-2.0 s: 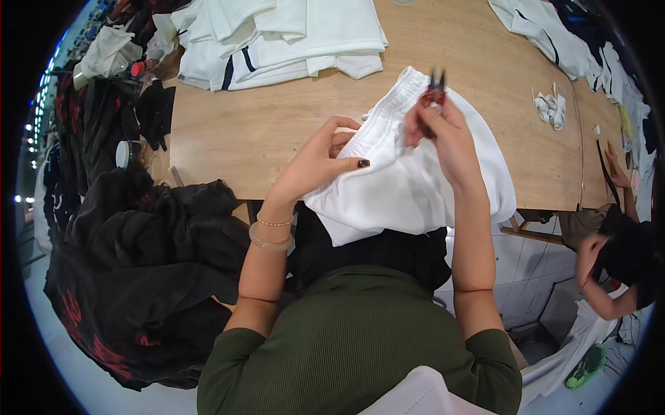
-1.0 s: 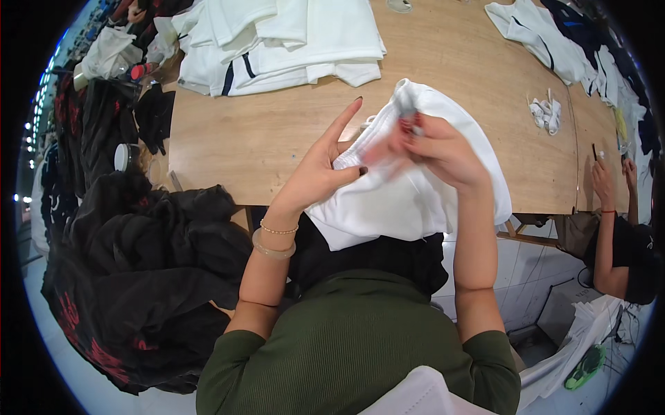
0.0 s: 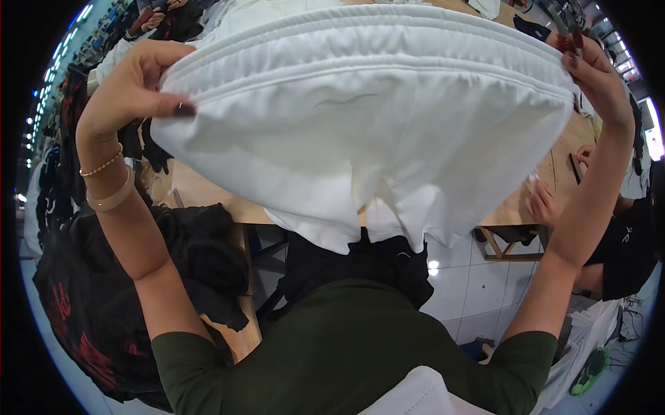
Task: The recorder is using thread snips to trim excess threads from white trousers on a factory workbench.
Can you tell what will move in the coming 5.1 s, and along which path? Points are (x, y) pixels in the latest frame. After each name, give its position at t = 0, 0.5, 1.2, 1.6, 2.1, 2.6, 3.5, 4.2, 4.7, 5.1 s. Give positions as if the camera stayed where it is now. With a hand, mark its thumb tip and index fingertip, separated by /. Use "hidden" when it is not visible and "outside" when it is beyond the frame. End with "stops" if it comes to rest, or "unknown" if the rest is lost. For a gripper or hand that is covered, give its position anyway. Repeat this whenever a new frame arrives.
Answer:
white drawstring trousers: (369, 130) (364, 176) stops
red thread snips: (566, 31) (426, 165) (419, 128) (419, 126) (420, 125) (420, 125) (418, 120) (397, 132) (393, 133) (399, 137)
left hand: (195, 112)/(214, 83) (316, 178)/(334, 160) (373, 156)/(369, 144) (364, 134)/(358, 134) (369, 136)/(364, 135) (365, 129)/(361, 124) (368, 131)/(368, 130) (367, 128)/(365, 128) (368, 128)/(367, 127) (370, 131)/(371, 131)
right hand: (564, 63)/(546, 41) (424, 178)/(418, 171) (409, 131)/(405, 135) (409, 132)/(405, 135) (410, 131)/(406, 135) (410, 131)/(406, 135) (409, 124)/(402, 127) (400, 136)/(403, 129) (396, 136)/(399, 130) (402, 142)/(406, 136)

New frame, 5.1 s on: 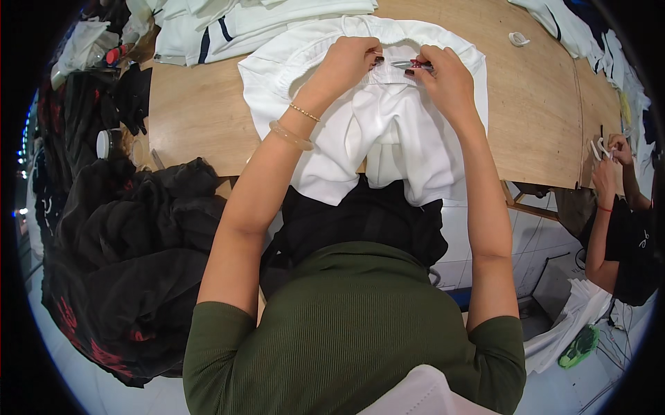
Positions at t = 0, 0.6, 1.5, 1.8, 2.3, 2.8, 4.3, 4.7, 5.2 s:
red thread snips: (412, 64) (402, 62) (405, 62) (402, 61) (415, 45) (421, 57) (423, 58) (399, 71) (416, 65)
left hand: (375, 55)/(376, 56) (374, 52)/(379, 51) (368, 76)/(363, 67) (369, 80)/(363, 72) (375, 75)/(372, 66) (375, 66)/(374, 61) (370, 73)/(362, 61) (372, 86)/(372, 65) (363, 76)/(364, 69)
right hand: (416, 70)/(422, 64) (405, 68)/(410, 61) (409, 68)/(414, 58) (406, 69)/(408, 58) (410, 51)/(416, 48) (416, 62)/(421, 57) (416, 63)/(423, 58) (403, 79)/(408, 68) (414, 73)/(423, 65)

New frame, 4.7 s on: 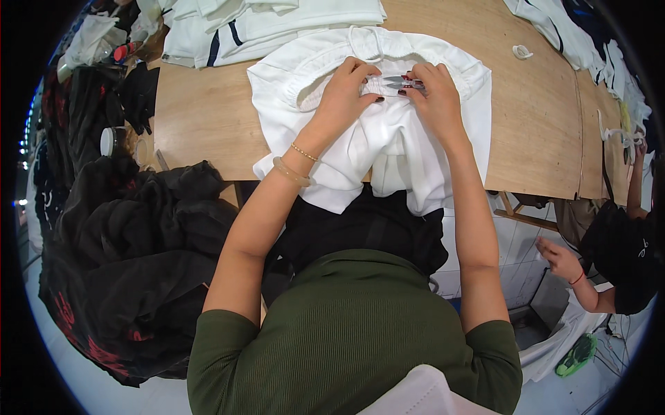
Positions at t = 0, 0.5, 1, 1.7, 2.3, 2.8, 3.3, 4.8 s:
red thread snips: (405, 83) (422, 77) (424, 75) (431, 73) (427, 73) (413, 80) (410, 80) (406, 81)
left hand: (378, 97)/(379, 76) (370, 86)/(371, 79) (377, 86)/(378, 76) (355, 48)/(351, 45) (384, 76)/(384, 74) (377, 72)/(376, 74) stops
right hand: (409, 90)/(414, 80) (420, 85)/(428, 77) (424, 82)/(429, 77) (426, 79)/(432, 75) (426, 79)/(428, 75) (416, 85)/(420, 81) (414, 83)/(419, 79) (411, 83)/(416, 80)

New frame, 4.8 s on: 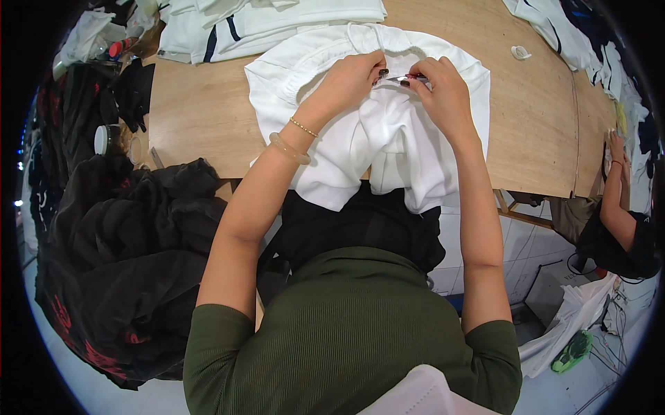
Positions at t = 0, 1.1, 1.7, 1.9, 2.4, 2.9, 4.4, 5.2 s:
red thread snips: (406, 79) (412, 77) (410, 74) (426, 71) (415, 75) (404, 71) (425, 108) (425, 113)
left hand: (379, 70)/(378, 69) (374, 64)/(373, 65) (367, 56)/(368, 58) (356, 25)/(356, 13) (363, 68)/(367, 65) (367, 64)/(370, 65) (372, 96)/(373, 94) (375, 100)/(378, 96)
right hand: (411, 82)/(416, 78) (415, 82)/(419, 76) (414, 79)/(417, 75) (428, 76)/(432, 71) (417, 80)/(423, 75) (407, 74)/(412, 71) (408, 99)/(408, 92) (413, 98)/(418, 89)

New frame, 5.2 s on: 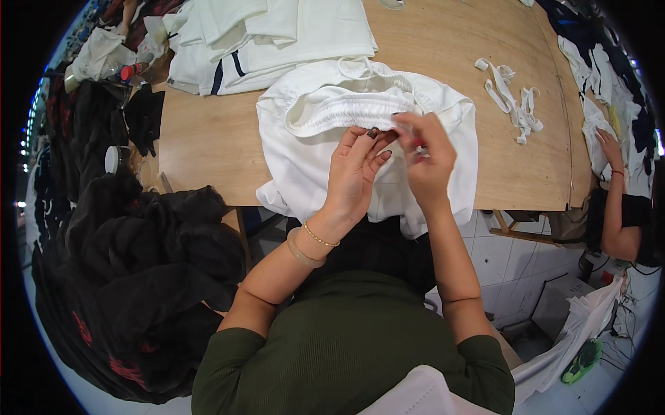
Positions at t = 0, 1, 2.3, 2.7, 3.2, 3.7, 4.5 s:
red thread snips: (414, 143) (430, 139) (429, 143) (428, 143) (421, 141) (397, 142) (526, 163)
left hand: (368, 133)/(370, 129) (375, 132)/(383, 127) (376, 136)/(383, 130) (371, 132)/(385, 129) (364, 129)/(386, 132) (382, 154)/(387, 136) (325, 168)/(329, 183)
right hand: (403, 130)/(406, 121) (426, 148)/(440, 136) (424, 150)/(438, 141) (423, 150)/(438, 140) (415, 148)/(431, 137) (396, 140)/(394, 108) (518, 164)/(518, 155)

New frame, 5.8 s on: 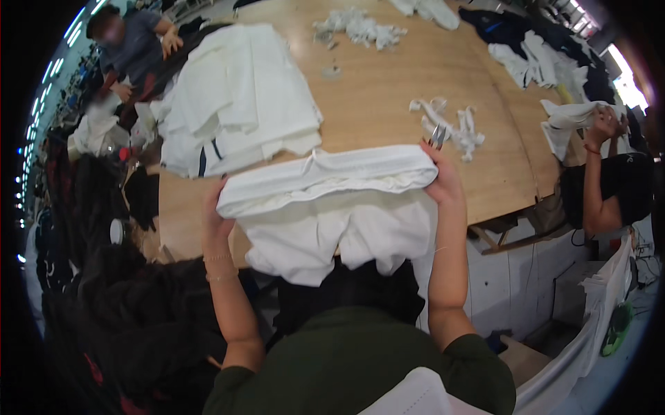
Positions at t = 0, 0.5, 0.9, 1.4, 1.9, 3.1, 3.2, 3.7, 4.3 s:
red thread snips: (436, 140) (417, 157) (365, 159) (357, 154) (370, 176) (381, 163) (433, 155) (412, 177) (414, 171)
left hand: (224, 178)/(236, 171) (281, 181)/(277, 169) (312, 170)/(316, 161) (323, 174)/(323, 168) (325, 172)/(330, 168) (292, 166)/(296, 152) (273, 165)/(273, 146) (376, 192)/(379, 183) (378, 182)/(373, 179)
right hand: (423, 140)/(417, 141) (407, 162)/(401, 154) (357, 167)/(352, 164) (349, 162)/(344, 162) (367, 181)/(373, 182) (384, 171)/(390, 173) (425, 156)/(428, 155) (404, 175)/(406, 161) (400, 175)/(398, 169)

